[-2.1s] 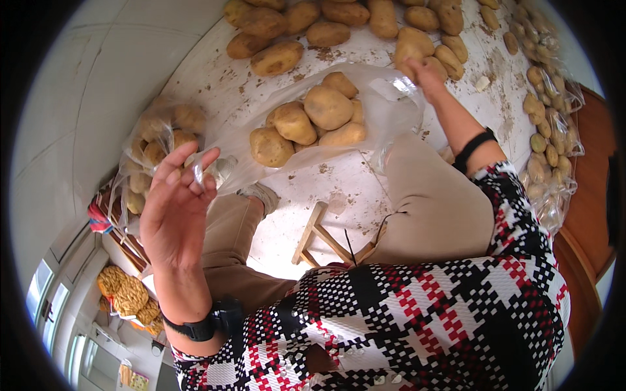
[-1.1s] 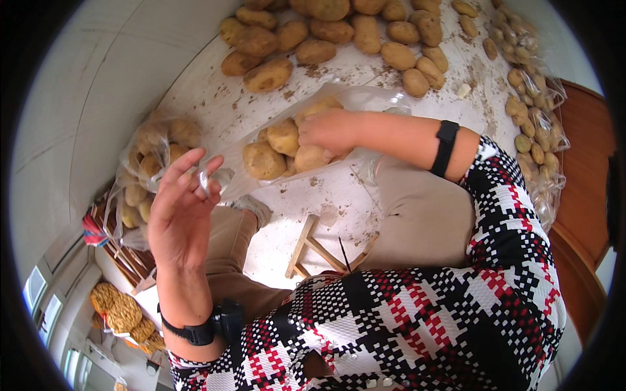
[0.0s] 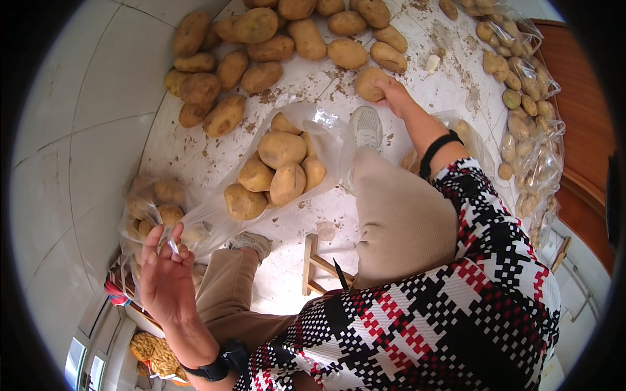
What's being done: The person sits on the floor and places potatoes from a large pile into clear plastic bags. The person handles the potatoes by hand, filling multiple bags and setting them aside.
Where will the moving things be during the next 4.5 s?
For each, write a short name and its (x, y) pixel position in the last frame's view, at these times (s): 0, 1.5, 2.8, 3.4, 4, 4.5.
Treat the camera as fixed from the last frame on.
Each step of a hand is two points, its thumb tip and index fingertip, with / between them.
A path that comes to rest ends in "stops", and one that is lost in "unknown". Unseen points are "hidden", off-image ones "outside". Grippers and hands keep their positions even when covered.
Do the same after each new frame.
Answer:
clear plastic bag of potatoes: (277, 168) (268, 172) (233, 209) (258, 192) (267, 163) (260, 164)
round yellow potato: (371, 84) (255, 206) stops
oval yellow potato: (347, 53) (347, 53) (266, 167) (261, 175) (273, 147) (273, 147)
oblong yellow potato: (388, 57) (388, 57) (388, 57) (388, 57) (381, 53) (371, 69)
left hand: (148, 259)/(160, 226) (158, 262)/(167, 231) (169, 266)/(178, 238) (182, 263)/(187, 240) (173, 249)/(180, 235) (175, 245)/(183, 233)
right hand: (369, 81)/(371, 77) (304, 31)/(303, 26) (286, 175)/(263, 154) (277, 178)/(252, 162) (379, 65)/(393, 53) (367, 68)/(377, 69)

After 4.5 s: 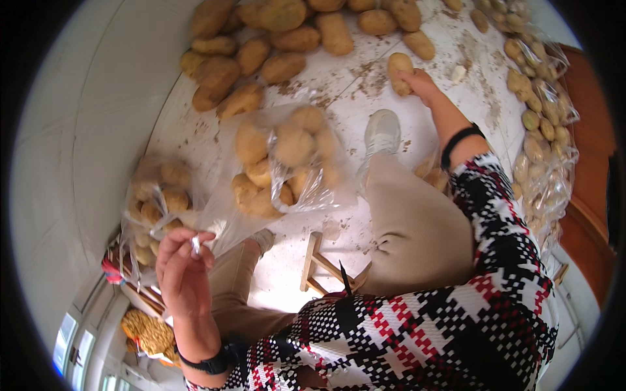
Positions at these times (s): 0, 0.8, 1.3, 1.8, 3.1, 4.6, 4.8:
clear plastic bag of potatoes: (282, 164) (258, 211) (281, 173) (283, 182) (296, 184) (237, 302) (237, 303)
oblong yellow potato: (400, 73) (230, 217) (230, 249) hidden hidden hidden hidden
left hand: (182, 244)/(191, 231) (193, 237)/(203, 223) (207, 244)/(215, 233) (234, 243)/(235, 228) (276, 162)/(279, 150) (171, 289)/(185, 297) (182, 301)/(195, 308)
right hand: (395, 72)/(404, 73) (264, 198)/(247, 178) (329, 163)/(322, 156) (308, 143)/(317, 127) (353, 243)/(338, 211) (378, 167)/(385, 152) (379, 167)/(385, 152)

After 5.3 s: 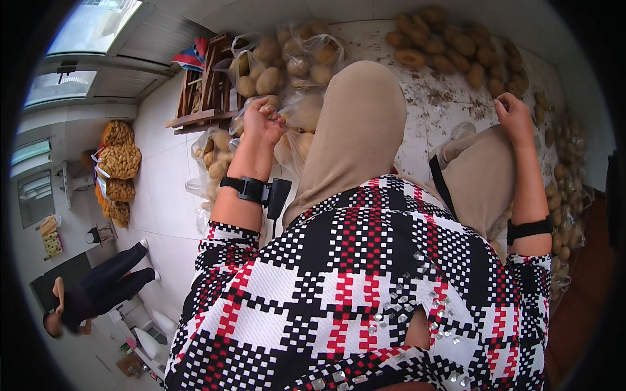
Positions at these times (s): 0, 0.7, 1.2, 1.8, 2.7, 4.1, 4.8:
clear plastic bag of potatoes: (298, 127) (300, 117) (293, 118) (285, 128) (286, 109) (286, 109) hidden
left hand: (263, 99)/(266, 111) (260, 92)/(265, 100) (264, 103)/(265, 109) (295, 144)/(294, 143) (229, 60)/(216, 35) unknown
right hand: (496, 100)/(499, 103) (501, 106)/(503, 108) (502, 106)/(504, 108) (499, 108)/(502, 108) (496, 104)/(498, 105) (500, 102)/(502, 104) (537, 178)/(536, 176)

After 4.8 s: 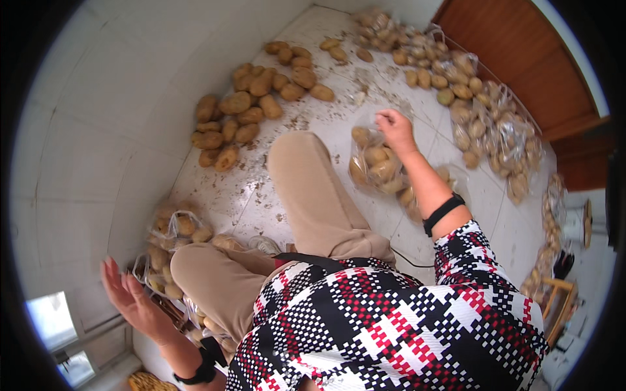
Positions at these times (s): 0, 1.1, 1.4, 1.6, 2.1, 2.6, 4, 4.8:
clear plastic bag of potatoes: (377, 161) (381, 158) (382, 158) (383, 159) (377, 175) (387, 209) (418, 250) (418, 250)
left hand: (127, 280)/(105, 266) (179, 267)/(167, 261) (180, 268)/(169, 262) (179, 266)/(169, 262) (176, 266)/(167, 263) (165, 260)/(157, 256) (140, 168)/(135, 164) (91, 195)/(86, 196)
right hand: (379, 118)/(378, 117) (393, 148)/(400, 141) (384, 141)/(387, 149) (389, 140)/(394, 149) (392, 169)/(404, 177) (410, 238)/(421, 240) (454, 245)/(459, 242) (467, 257)/(467, 260)

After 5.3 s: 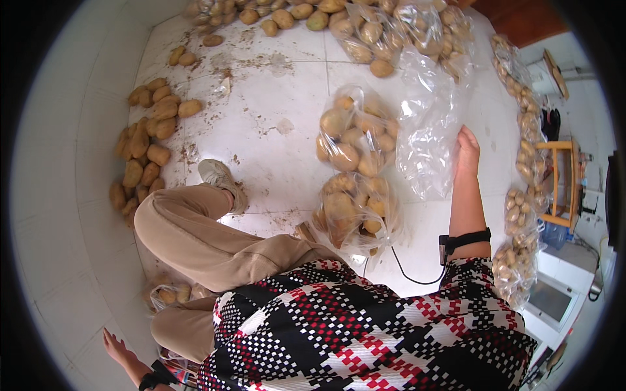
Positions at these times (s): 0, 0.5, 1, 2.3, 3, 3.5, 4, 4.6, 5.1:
empty clear plastic bag: (430, 127) (333, 115) (389, 59) (108, 300) (104, 248) (99, 249) (102, 254) (103, 242) (108, 255)
wooden stool with red seat: (305, 233) (305, 233) (305, 233) (305, 233) (272, 280) (261, 217) (225, 205) (184, 244) (184, 244)
left hand: (104, 330)/(102, 329) (139, 352)/(137, 348) (135, 327)/(130, 320) (103, 320)/(103, 318) (101, 277)/(101, 276) (102, 277)/(102, 277) (102, 275)/(102, 275) (109, 259)/(110, 268) (109, 297)/(110, 296)
right hand: (456, 130)/(454, 123) (366, 109)/(362, 98) (428, 53)/(426, 54) (209, 247)/(207, 234) (253, 290)/(262, 289) (248, 166)/(254, 170) (234, 155)/(235, 155) (71, 216)/(77, 208) (56, 184)/(56, 186)

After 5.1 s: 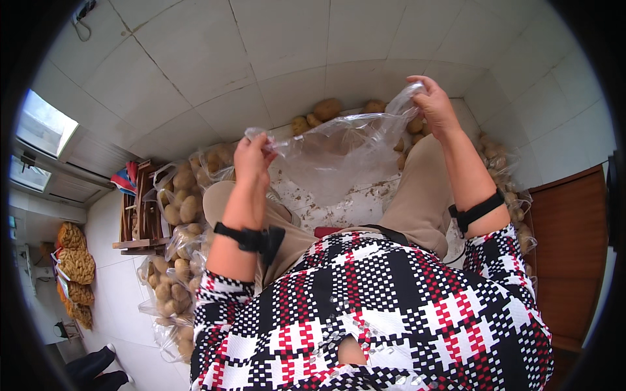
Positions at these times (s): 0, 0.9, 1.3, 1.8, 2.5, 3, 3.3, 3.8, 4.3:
empty clear plastic bag: (335, 152) (343, 184) (365, 177) (389, 98) (356, 192) (358, 166) (358, 153) (350, 144) (354, 149)
brown potato: (415, 158) (415, 158) (415, 158) (415, 158) (415, 158) (414, 152) (413, 156) (418, 138) (337, 168)
left hand: (261, 132)/(262, 133) (281, 169)/(278, 161) (291, 166)/(294, 168) (304, 108)/(312, 86) (320, 154)/(320, 148) (324, 149)/(316, 144) (322, 141)/(312, 139) (319, 138)/(306, 135) (323, 149)/(312, 144)
right hand: (413, 87)/(408, 82) (413, 177)/(411, 176) (442, 147)/(428, 151) (465, 104)/(454, 92) (392, 171)/(392, 172) (405, 162)/(414, 159) (406, 164)/(423, 161) (411, 141)/(421, 144) (343, 173)/(331, 174)

